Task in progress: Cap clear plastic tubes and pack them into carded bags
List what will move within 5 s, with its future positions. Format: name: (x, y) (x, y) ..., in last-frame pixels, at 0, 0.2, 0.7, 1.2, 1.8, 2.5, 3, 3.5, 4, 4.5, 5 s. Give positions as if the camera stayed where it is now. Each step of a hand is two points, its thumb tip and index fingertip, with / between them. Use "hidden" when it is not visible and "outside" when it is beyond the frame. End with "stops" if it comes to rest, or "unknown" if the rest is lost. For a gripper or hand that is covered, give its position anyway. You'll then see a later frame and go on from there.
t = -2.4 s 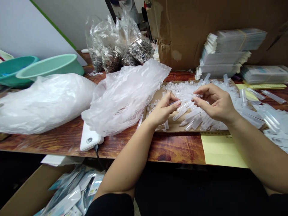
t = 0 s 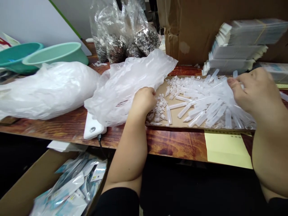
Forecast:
clear plastic tube: hidden hidden hidden hidden (136, 114) (190, 124) (182, 123) (155, 122) (171, 122) (201, 98) (196, 104)
crumpled translucent plastic bag of tubes: (128, 88) (128, 88) (131, 82) (131, 83) stops
left hand: (151, 98)/(155, 96) (150, 90)/(150, 95) (140, 96)/(139, 92) unknown
right hand: (227, 80)/(230, 87) (196, 99)/(201, 101) (163, 110)/(160, 114) (171, 108)/(168, 109) (206, 115)/(205, 118) (200, 117)/(200, 119) (187, 116)/(190, 120) (171, 103)/(168, 105) (181, 118)/(178, 115) (208, 104)/(208, 97) (200, 108)/(201, 107)

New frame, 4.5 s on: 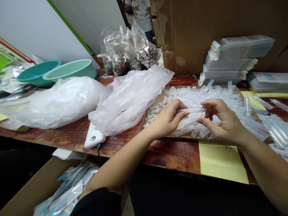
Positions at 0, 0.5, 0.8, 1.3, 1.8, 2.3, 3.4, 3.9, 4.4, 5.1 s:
clear plastic tube: (191, 110) (186, 116) (186, 117) (191, 109) hidden hidden hidden hidden hidden hidden
left hand: (187, 114)/(186, 113) (187, 117)/(183, 120) (186, 118)/(183, 120) (167, 107)/(165, 105) (137, 107)/(141, 103) (131, 114)/(134, 107) unknown
right hand: (197, 116)/(198, 110) (190, 120)/(192, 119) (191, 120)/(193, 119) (200, 108)/(206, 121) (191, 116)/(195, 115) (157, 111)/(155, 110) (166, 107)/(162, 104) (167, 116)/(162, 112) (173, 112)/(166, 109) (172, 105)/(170, 104)

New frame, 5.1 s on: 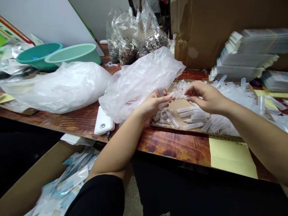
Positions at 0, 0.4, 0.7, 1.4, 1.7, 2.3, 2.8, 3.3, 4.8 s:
clear plastic tube: (162, 94) (179, 93) (194, 107) (196, 117) (187, 118) (177, 120) (157, 109) (164, 110) (177, 113)
left hand: (176, 98)/(165, 95) (196, 97)/(182, 94) (214, 102)/(203, 102) (208, 108)/(190, 115) (202, 109)/(184, 116) (189, 107)/(179, 116) (152, 99)/(150, 110) (162, 97)/(158, 109) (180, 101)/(172, 111)
right hand: (186, 97)/(183, 97) (216, 117)/(221, 113) (224, 129)/(233, 129) (218, 126)/(218, 130) (211, 120)/(211, 119) (201, 119)/(201, 121) (174, 99)/(170, 97) (175, 99)/(174, 97) (189, 115)/(190, 114)

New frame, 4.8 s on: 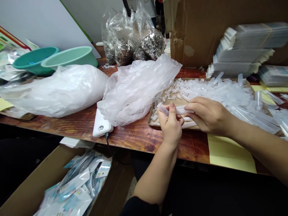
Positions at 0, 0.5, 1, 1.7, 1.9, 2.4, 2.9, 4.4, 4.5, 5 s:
clear plastic tube: (174, 111) (176, 111) (180, 111) (153, 109) (155, 109) (169, 111) (173, 110) (172, 115) (172, 113) (164, 105)
left hand: (175, 99)/(169, 110) (180, 99)/(172, 109) (182, 104)/(176, 109) (145, 96)/(154, 103) (152, 99)/(157, 105) (164, 100)/(163, 106) (169, 103)/(163, 112) (176, 112)/(171, 117) (172, 107)/(167, 114) (164, 104)/(161, 110)
right hand: (185, 113)/(186, 112) (187, 108)/(191, 116) (196, 105)/(204, 116) (169, 99)/(168, 100) (169, 99)/(169, 100) (183, 119)/(177, 121) (189, 116)/(181, 114) (185, 112)/(193, 119) (182, 108)/(183, 111) (177, 102)/(177, 100)

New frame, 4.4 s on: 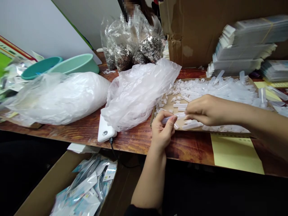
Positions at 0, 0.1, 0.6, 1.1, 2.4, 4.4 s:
clear plastic tube: (174, 118) (174, 116) (165, 108) (179, 110) (190, 122) hidden
crumpled translucent plastic bag of tubes: (139, 94) (139, 94) (139, 94) (139, 94) (139, 94) (137, 83)
left hand: (178, 114)/(173, 119) (174, 110)/(169, 116) (166, 107)/(163, 113) (178, 110)/(172, 117) (193, 121)/(190, 123) (147, 98)/(145, 99)
right hand: (187, 114)/(196, 120) (184, 110)/(186, 112) (179, 102)/(178, 101) (191, 110)/(186, 109) (199, 113)/(205, 124) (193, 98)/(193, 101)

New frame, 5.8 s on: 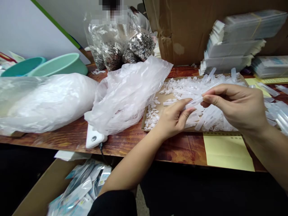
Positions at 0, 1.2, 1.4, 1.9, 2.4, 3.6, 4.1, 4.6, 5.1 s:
clear plastic tube: (194, 103) (181, 91) (181, 98) (185, 103) (184, 101) (167, 99) (162, 90) (136, 86) (134, 85)
left hand: (194, 109)/(196, 103) (176, 94)/(165, 99) (181, 98)/(171, 102) (186, 102)/(175, 104) (185, 100)/(174, 104) (162, 103)/(160, 88) (156, 92)/(152, 77) (139, 74)/(145, 80) (144, 77)/(137, 84)
right hand: (202, 94)/(204, 96) (192, 90)/(196, 84) (192, 100)/(192, 94) (190, 102)/(191, 105) (187, 101)/(194, 107) (172, 101)/(170, 99) (162, 97)/(162, 98) (157, 100)/(160, 103) (157, 102)/(155, 101)

